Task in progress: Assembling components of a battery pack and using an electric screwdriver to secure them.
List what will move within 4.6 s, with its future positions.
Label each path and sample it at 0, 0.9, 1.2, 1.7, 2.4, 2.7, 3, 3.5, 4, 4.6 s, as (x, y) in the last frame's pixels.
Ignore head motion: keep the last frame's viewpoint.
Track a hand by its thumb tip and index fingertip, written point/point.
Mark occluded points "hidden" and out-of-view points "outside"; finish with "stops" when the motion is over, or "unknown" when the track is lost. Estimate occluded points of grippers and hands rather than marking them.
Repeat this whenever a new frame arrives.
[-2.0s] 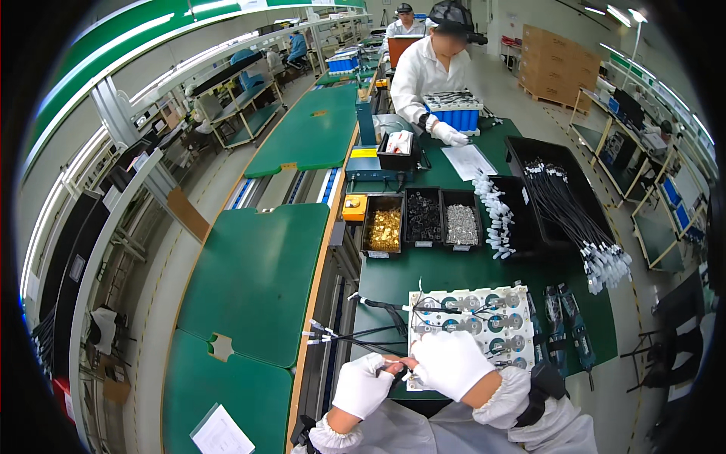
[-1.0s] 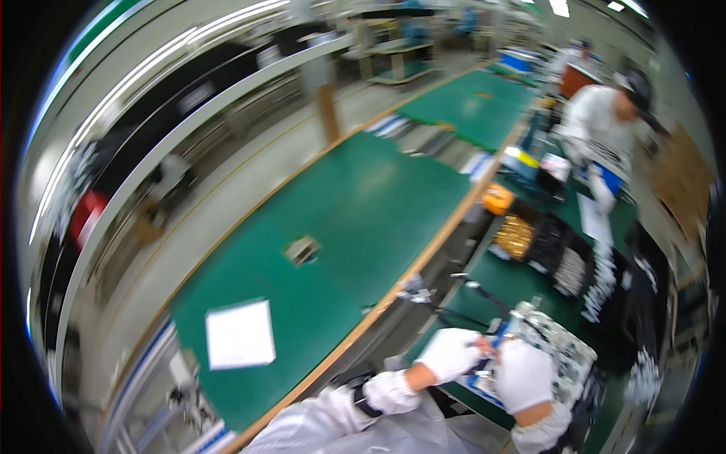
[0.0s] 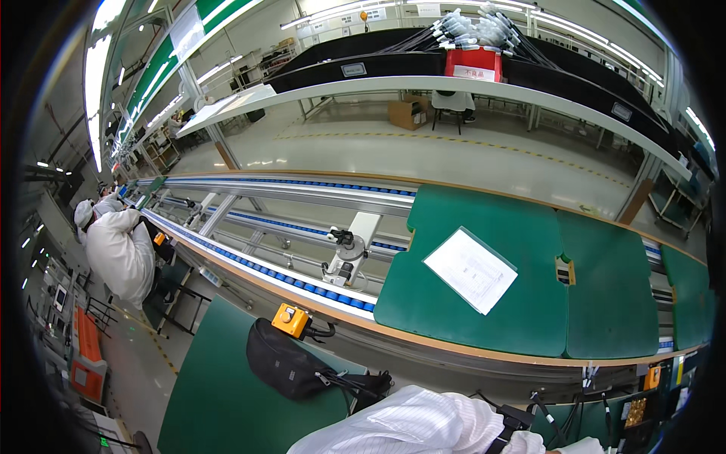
left hand: outside outside outside (552, 400)/(550, 400) outside outside (579, 440)/(581, 438) (567, 441)/(563, 442) (575, 434)/(570, 435) (571, 434)/(568, 432)
right hand: outside outside outside outside/(526, 443) outside outside outside outside outside (565, 453)/outside

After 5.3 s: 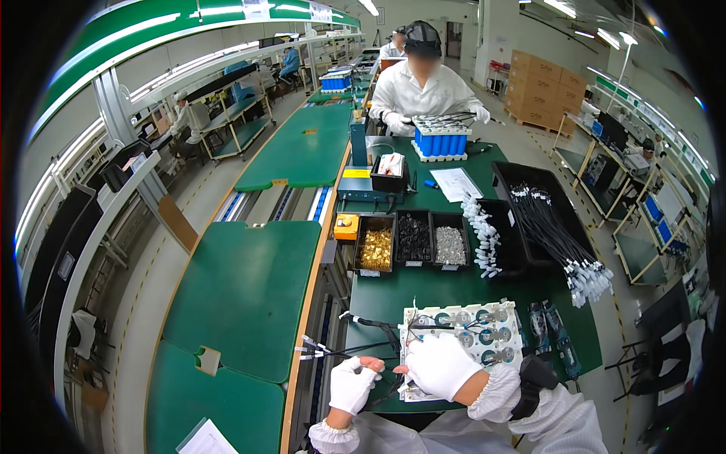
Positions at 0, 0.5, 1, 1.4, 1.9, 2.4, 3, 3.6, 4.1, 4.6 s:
left hand: (381, 361)/(380, 363) (378, 360)/(377, 363) (389, 353)/(389, 356) (387, 348)/(388, 351) (385, 343)/(389, 345) (390, 342)/(388, 343) (403, 338)/(410, 342) (401, 338)/(409, 337) (338, 229)/(343, 223) (367, 275)/(373, 269)
right hand: (413, 374)/(416, 363) (397, 357)/(411, 352) (409, 347)/(414, 341) (404, 346)/(410, 339) (406, 345)/(409, 340) (410, 346)/(404, 339) (427, 348)/(412, 338) (426, 344)/(422, 338) (477, 363)/(479, 353) (474, 343)/(474, 336)

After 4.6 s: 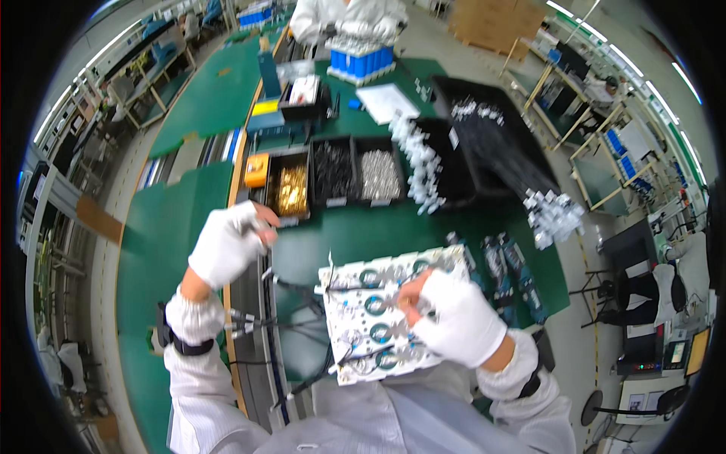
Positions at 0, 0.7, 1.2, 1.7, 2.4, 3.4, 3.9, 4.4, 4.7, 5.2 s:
left hand: (268, 236)/(273, 227) (336, 298)/(336, 293) (330, 303)/(331, 291) (300, 299)/(301, 301) (303, 285)/(300, 284) (310, 304)/(310, 301) (316, 287)/(315, 283) (295, 275)/(302, 274) (287, 253)/(302, 258) (299, 249)/(313, 257)
right hand: (405, 310)/(405, 301) (343, 301)/(341, 287) (333, 299)/(331, 284) (340, 316)/(342, 310) (342, 315)/(337, 309) (327, 290)/(329, 282) (330, 284)/(333, 279) (310, 284)/(306, 276) (302, 265)/(302, 256) (314, 264)/(314, 260)

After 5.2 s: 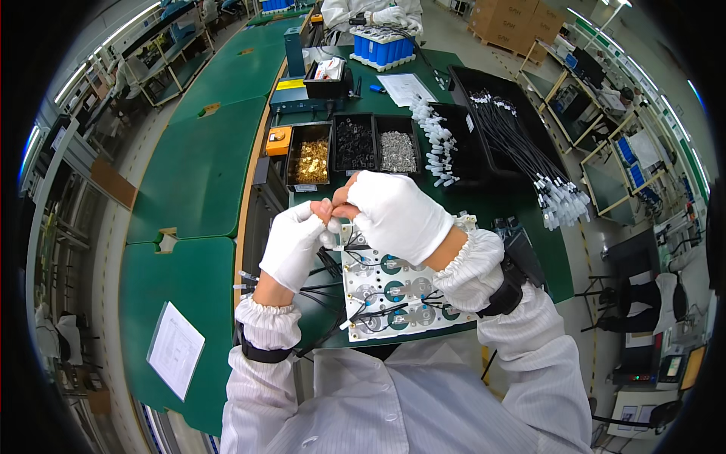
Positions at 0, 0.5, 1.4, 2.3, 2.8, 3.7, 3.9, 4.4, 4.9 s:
teal and black electric screwdriver with taped grip: (515, 227) (515, 227) (515, 227) (515, 227) (515, 227) (515, 227) (529, 259) (555, 268) (440, 114)
left hand: (328, 203)/(339, 214) (354, 222)/(348, 222) (341, 260)/(338, 257) (339, 257)/(336, 253) (338, 256)/(333, 251) (332, 272)/(348, 244) (344, 266)/(347, 249) (373, 272)/(355, 243) (380, 277)/(358, 243)
right hand: (344, 213)/(343, 211) (359, 213)/(358, 206) (354, 251)/(353, 244) (350, 248)/(352, 241) (346, 248)/(350, 241) (540, 249)/(546, 256) (527, 288)/(541, 273) (572, 306)/(579, 293) (479, 160)/(398, 164)

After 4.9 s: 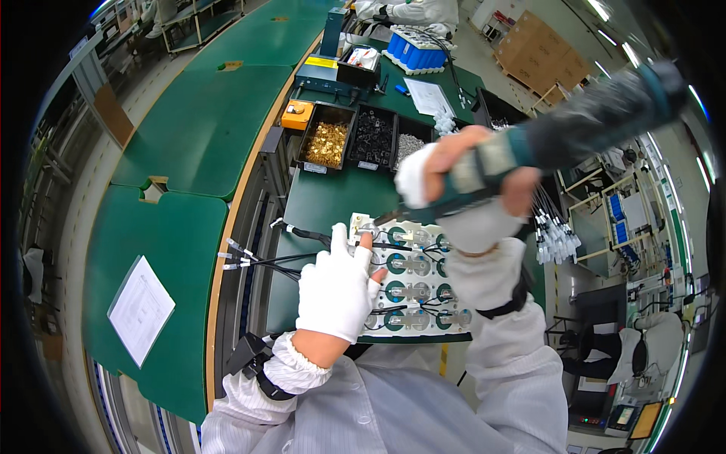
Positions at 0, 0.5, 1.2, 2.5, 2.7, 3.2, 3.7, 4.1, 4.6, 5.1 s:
teal and black electric screwdriver with taped grip: (544, 142) (429, 108) (474, 167) (478, 273) (437, 286) (494, 323) (590, 295) (539, 318) (525, 283) (540, 259)
left hand: (376, 275)/(360, 236) (376, 274)/(360, 236) (378, 293)/(359, 259) (323, 303)/(337, 294) (327, 301)/(336, 296) (327, 303)/(342, 297) (329, 295)/(335, 290) (339, 176)/(336, 169) (367, 157)/(368, 149) (363, 144)/(362, 140)
right hand: (533, 186)/(450, 167) (391, 175)/(354, 176) (460, 233)/(373, 207) (474, 314)/(378, 261) (430, 323)/(366, 273) (514, 388)/(399, 333) (580, 383)/(516, 264) (528, 340)/(540, 335) (504, 271)/(514, 270) (401, 170)/(398, 166)

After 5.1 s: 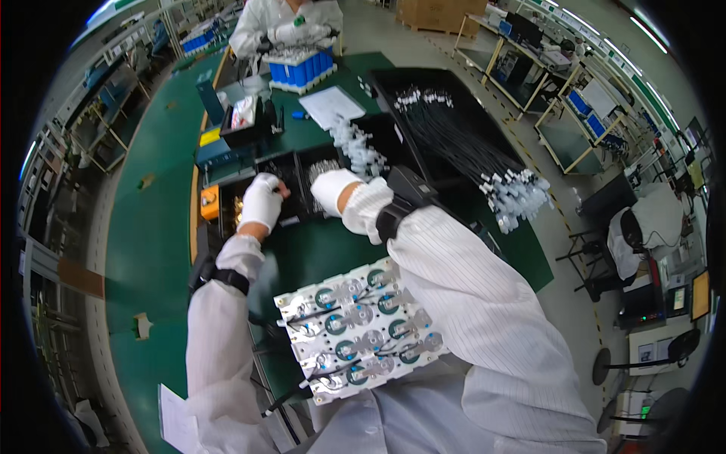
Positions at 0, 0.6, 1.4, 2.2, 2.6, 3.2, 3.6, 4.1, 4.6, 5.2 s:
left hand: (282, 194)/(278, 191) (261, 206)/(262, 196) (274, 246)/(279, 244) (334, 349)/(335, 342) (340, 351)/(340, 342) (368, 347)/(365, 337) (363, 346)/(361, 336) (364, 352)/(367, 338) (364, 354)/(365, 339) (354, 354)/(351, 339)
right hand: (327, 200)/(325, 196) (324, 186)/(322, 184) (326, 183)/(326, 181) (370, 326)/(361, 321) (375, 327)/(373, 321) (389, 349)/(370, 343) (384, 348)/(368, 346) (378, 348)/(373, 343) (378, 346)/(373, 341) (368, 346)/(367, 336)

